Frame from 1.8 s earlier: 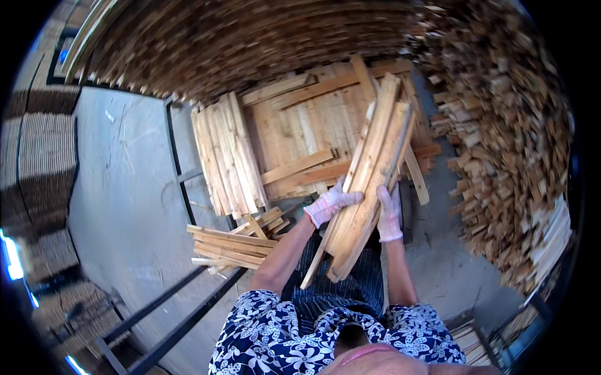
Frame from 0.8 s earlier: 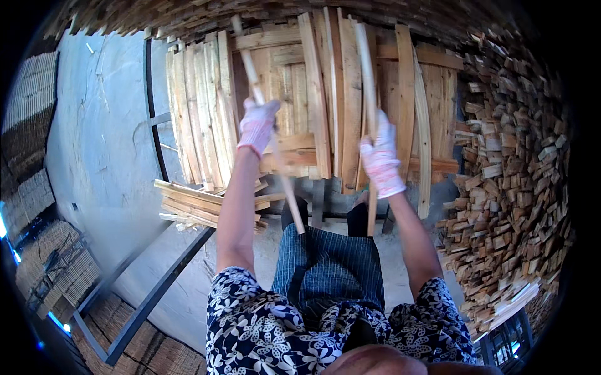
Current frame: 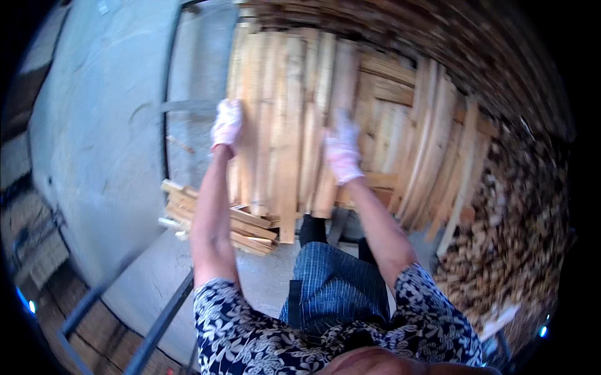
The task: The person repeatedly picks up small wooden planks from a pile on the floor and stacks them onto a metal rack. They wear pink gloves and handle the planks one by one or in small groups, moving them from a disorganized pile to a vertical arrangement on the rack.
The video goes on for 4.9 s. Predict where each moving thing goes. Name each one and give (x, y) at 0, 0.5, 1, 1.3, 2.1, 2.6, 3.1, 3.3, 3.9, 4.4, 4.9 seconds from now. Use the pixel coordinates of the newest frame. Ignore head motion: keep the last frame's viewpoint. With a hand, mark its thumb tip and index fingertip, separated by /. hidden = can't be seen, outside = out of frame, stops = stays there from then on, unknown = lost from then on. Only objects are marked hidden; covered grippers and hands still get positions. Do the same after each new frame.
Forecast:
reddish knotted plank: hidden (424, 143) (424, 143) (424, 143) (424, 143) (424, 143) (424, 143) (424, 143) (390, 133) (382, 117) (427, 176)
wide orange plank: hidden hidden (434, 151) (385, 138) (367, 121) (373, 124) stops
flat tan plank: hidden hidden (467, 179) (457, 164) (385, 131) stops
yellowish plank: hidden hidden hidden hidden (448, 159) (444, 163) (419, 154) (378, 138) (366, 138) stops
left hand: (234, 112)/(229, 102) (371, 133)/(355, 112) (399, 159)/(383, 144) (356, 153)/(348, 139) (347, 160)/(337, 136) (342, 159)/(334, 136) (343, 158)/(336, 136) (347, 159)/(339, 136) (262, 118)/(243, 106) (184, 127)/(177, 122) (369, 171)/(375, 162)
right hand: (327, 131)/(345, 111) (420, 154)/(446, 147) (447, 161)/(461, 161) (432, 153)/(455, 149) (357, 121)/(366, 117) (436, 157)/(453, 148) (409, 154)/(429, 141) (365, 133)/(381, 119) (384, 140)/(391, 125) (354, 132)/(360, 116) (422, 237)/(426, 227)

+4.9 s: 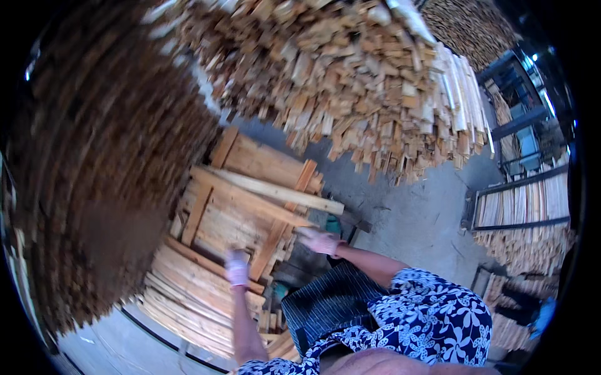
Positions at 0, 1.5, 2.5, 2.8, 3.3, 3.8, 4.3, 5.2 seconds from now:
bundle of narrow wooden planks: hidden (457, 73) (451, 130) (458, 152) (300, 219) (247, 201) (223, 216) (225, 218)
wide pale plank: hidden hidden hidden hidden hidden (233, 225) (210, 259) (214, 260)
left hand: (242, 265)/(239, 255) (428, 100)/(414, 94) (424, 151)/(409, 143) (446, 184)/(429, 157) (316, 226)/(298, 214) (259, 226)/(244, 231) (234, 262)/(211, 267) (237, 240)/(219, 237)
right hand: (299, 240)/(295, 229) (440, 111)/(444, 115) (432, 162)/(418, 159) (434, 196)/(438, 182) (327, 198)/(318, 187) (276, 177)/(276, 157) (251, 229)/(242, 203) (247, 203)/(241, 185)

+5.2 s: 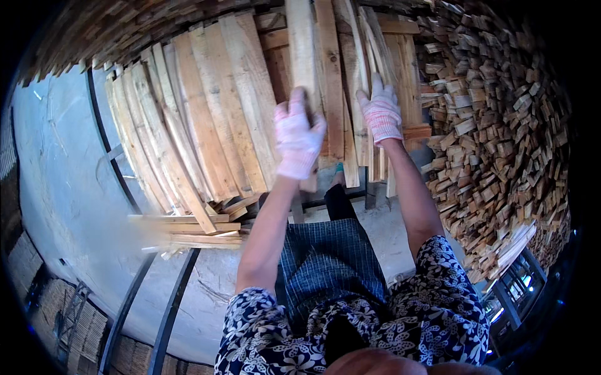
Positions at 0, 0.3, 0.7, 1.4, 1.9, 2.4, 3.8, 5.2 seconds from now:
long tan plank: (171, 155) (171, 155) (171, 155) (168, 156) (210, 124) (202, 131) (229, 115) hidden
pale flat plank: (302, 84) (320, 74) (277, 92) (280, 92) (280, 92) hidden hidden hidden
bark-edged plank: hidden hidden (335, 91) (301, 96) (301, 86) (294, 114) (305, 84) hidden
left hand: (313, 114)/(299, 89) (337, 103)/(317, 79) (297, 115)/(285, 94) (186, 163)/(168, 151) (228, 142)/(210, 131) (221, 147)/(202, 136) (242, 137)/(223, 125) (122, 145)/(118, 137)
right hand: (356, 94)/(370, 75) (367, 101)/(379, 85) (330, 119)/(344, 96) (295, 94)/(307, 74) (297, 96)/(305, 83) (283, 105)/(295, 97) (295, 94)/(298, 74) (328, 122)/(330, 104)

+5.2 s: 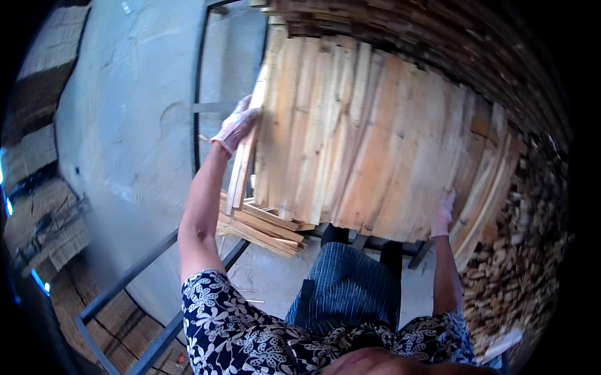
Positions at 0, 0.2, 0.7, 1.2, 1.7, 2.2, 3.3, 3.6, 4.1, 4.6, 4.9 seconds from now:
long golden plank: (503, 213) (503, 213) (498, 204) (496, 199) (487, 200) (487, 200) (488, 193) (491, 197) (484, 189) (422, 159) (409, 108)
thin pale plank: hidden hidden hidden hidden (493, 227) (492, 220) (500, 204) hidden hidden hidden hidden
narrow light plank: (252, 131) (281, 127) (355, 141) (355, 141) (356, 139) (362, 141) (354, 143) (346, 141) (354, 182) (353, 229) (355, 225)
light orange plank: hidden hidden (487, 192) (487, 192) (468, 185) (463, 185) (463, 185) (463, 185) (463, 185) hidden hidden
slim knotted plank: hidden hidden hidden hidden hidden (496, 212) (476, 192) (476, 192) (476, 192) hidden hidden
left hand: (270, 105)/(264, 92) (286, 123)/(272, 102) (362, 162)/(354, 137) (358, 158)/(348, 134) (359, 159)/(349, 136) (360, 157)/(351, 132) (372, 142)/(338, 122) (363, 144)/(326, 124) (365, 181)/(347, 170) (357, 233)/(364, 225) (366, 227)/(370, 215)
right hand: (447, 204)/(455, 191) (462, 204)/(466, 186) (489, 201)/(495, 196) (489, 211)/(497, 206) (456, 190)/(473, 180) (479, 231)/(498, 221) (487, 192)/(500, 179) (486, 203)/(499, 186) (477, 211)/(487, 189) (433, 172)/(418, 156) (424, 126)/(407, 104)

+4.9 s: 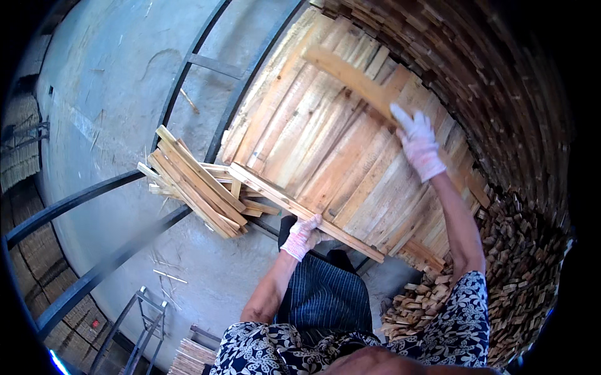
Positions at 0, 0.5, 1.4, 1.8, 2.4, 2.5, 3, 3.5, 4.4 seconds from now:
long golden plank: (393, 111) (365, 63) (409, 87) stops
narrow light plank: (306, 214) (277, 212) (310, 169) (359, 186) stops
left hand: (320, 216)/(324, 206) (294, 223)/(294, 212) (297, 181)/(299, 158) (290, 176)/(295, 153) (399, 337)/(406, 326) (406, 355)/(413, 348) (423, 368)/(429, 354) (422, 374)/(430, 358) (397, 371)/(403, 351)
right hand: (401, 130)/(393, 106) (380, 81)/(368, 59) (356, 194)/(336, 177) (337, 222)/(348, 198) (397, 366)/(402, 367) outside outside outside/(412, 374) outside/(391, 371)

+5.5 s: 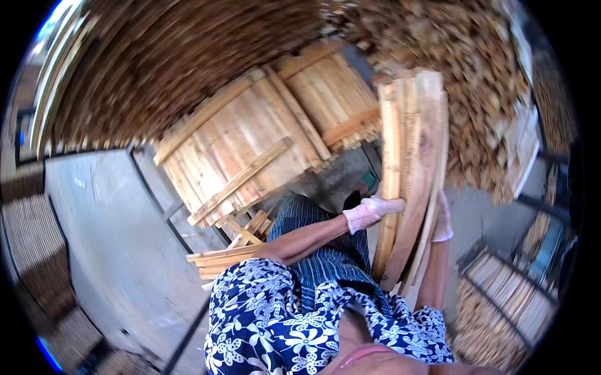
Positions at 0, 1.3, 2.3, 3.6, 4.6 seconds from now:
bundle of mixed wooden planks: (411, 178) (208, 162) stops
wavy-grained plank: hidden (284, 133) (300, 102) stops
cream plank: hidden (326, 114) (348, 89) (318, 104) (305, 103)
reddish-brown plank: hidden hidden (294, 116) (297, 118) (286, 125)
left hand: (403, 204)/(400, 185) (284, 166)/(253, 152) (325, 116)/(304, 103) (330, 177)/(336, 174) (332, 194)/(325, 190)
right hand: (443, 191)/(426, 185) (311, 115)/(325, 104) (346, 91)/(354, 74) (315, 109)/(322, 95) (307, 122)/(309, 105)

